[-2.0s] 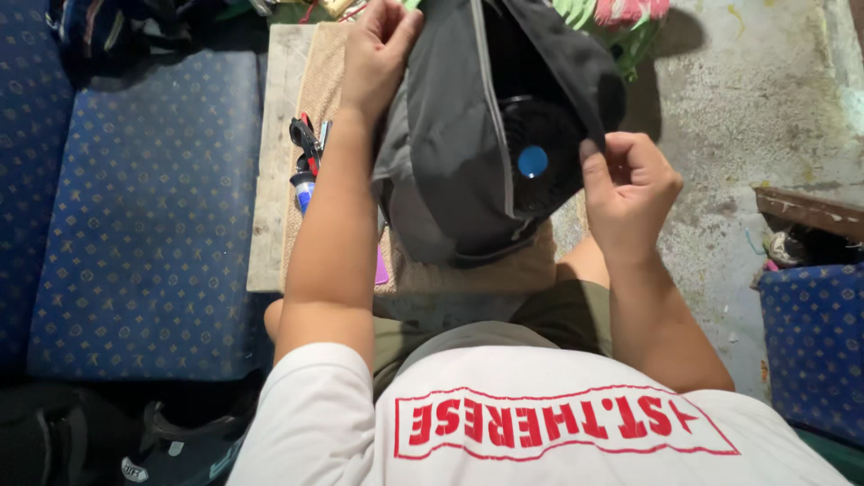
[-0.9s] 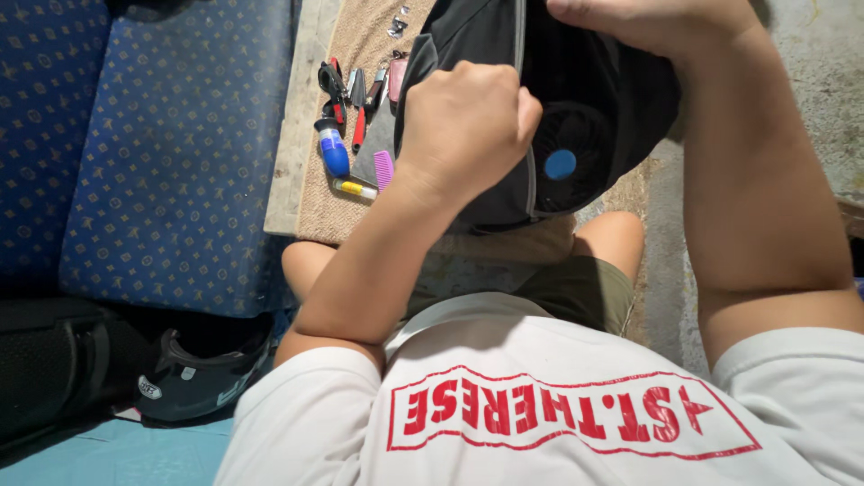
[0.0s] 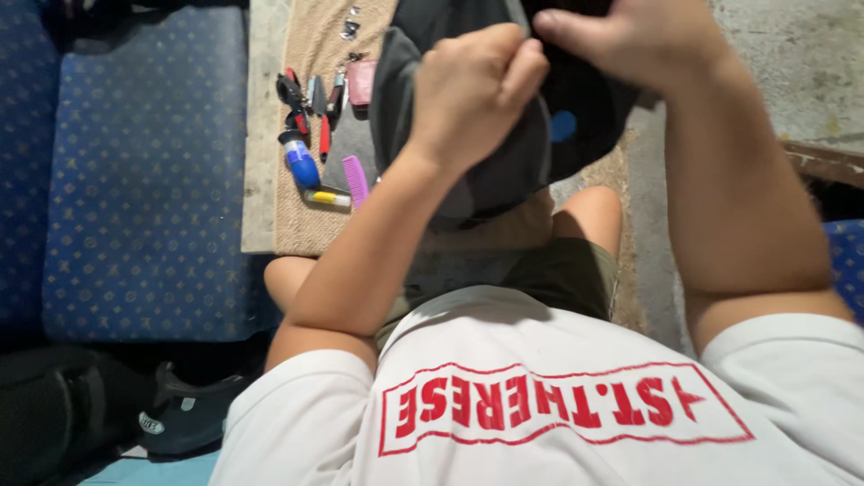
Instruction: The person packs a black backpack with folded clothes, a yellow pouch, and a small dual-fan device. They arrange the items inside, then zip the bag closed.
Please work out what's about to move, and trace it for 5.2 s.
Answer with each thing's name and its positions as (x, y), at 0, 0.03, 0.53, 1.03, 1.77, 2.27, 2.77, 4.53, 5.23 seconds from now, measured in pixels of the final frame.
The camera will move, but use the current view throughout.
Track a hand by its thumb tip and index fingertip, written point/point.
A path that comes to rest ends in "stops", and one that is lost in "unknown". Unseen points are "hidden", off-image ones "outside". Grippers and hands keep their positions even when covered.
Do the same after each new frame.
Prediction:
black and gray backpack: (510, 108) (510, 107) (491, 89) (455, 100) (475, 115) (473, 120) (470, 124) (453, 101) (457, 94)
left hand: (540, 43)/(514, 73) (537, 44)/(509, 74) (607, 155)/(613, 133) (597, 113)/(646, 24) unknown
right hand: (558, 22)/(580, 10) (567, 36)/(594, 21) (587, 113)/(613, 120) (564, 129)/(551, 132) (506, 194)/(552, 168) (513, 48)/(541, 41) outside/(408, 1) unknown

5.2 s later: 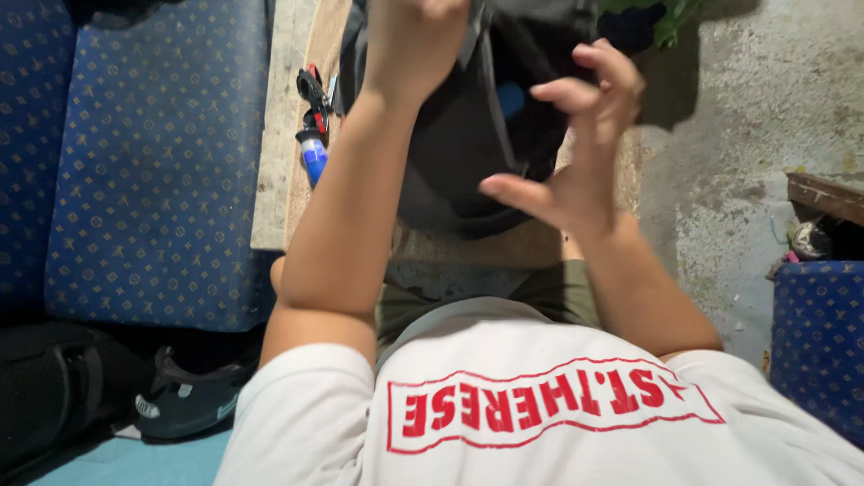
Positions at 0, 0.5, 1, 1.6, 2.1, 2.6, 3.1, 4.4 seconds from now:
black and gray backpack: (475, 108) (481, 102) (464, 102) (448, 101) (453, 99) (467, 106) (477, 112) (451, 117)
left hand: outside/(448, 5) (516, 76)/(501, 23) (512, 148)/(468, 171) (526, 152)/(503, 181) (528, 123)/(499, 150) (495, 63)/outside (524, 73)/(499, 46) (567, 177)/(546, 197)
right hand: (490, 158)/(551, 85) (477, 144)/(532, 83) (526, 164)/(583, 53) (510, 147)/(566, 49) (494, 157)/(561, 85) (503, 187)/(559, 120) (505, 54)/(535, 12) (485, 79)/(530, 61)

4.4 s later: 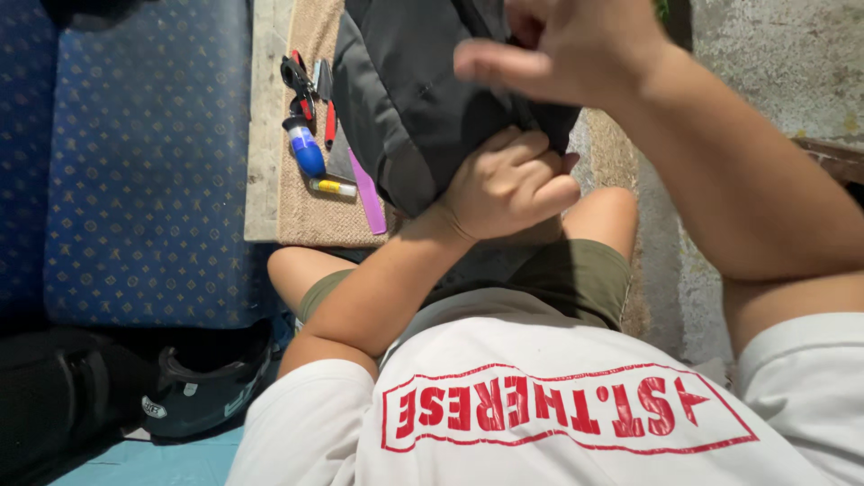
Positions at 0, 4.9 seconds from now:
black and gray backpack: (452, 97) (438, 74)
left hand: (575, 160)/(553, 182) (507, 87)/(470, 105)

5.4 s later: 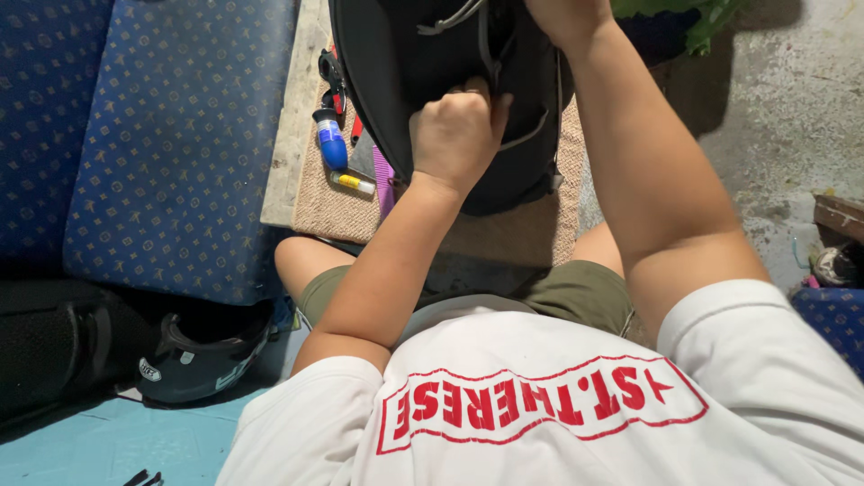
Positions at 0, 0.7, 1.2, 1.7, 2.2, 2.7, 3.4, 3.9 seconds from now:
black and gray backpack: (456, 81) (452, 87) (447, 94) (450, 94) (454, 90) (474, 79) (582, 81) (578, 84)
left hand: (504, 100)/(477, 120) (493, 104)/(491, 109) (493, 101)/(485, 93) (499, 95)/(470, 105) (506, 94)/(473, 110) (548, 98)/(530, 85) (463, 45)/(459, 13) (490, 108)/(439, 54)

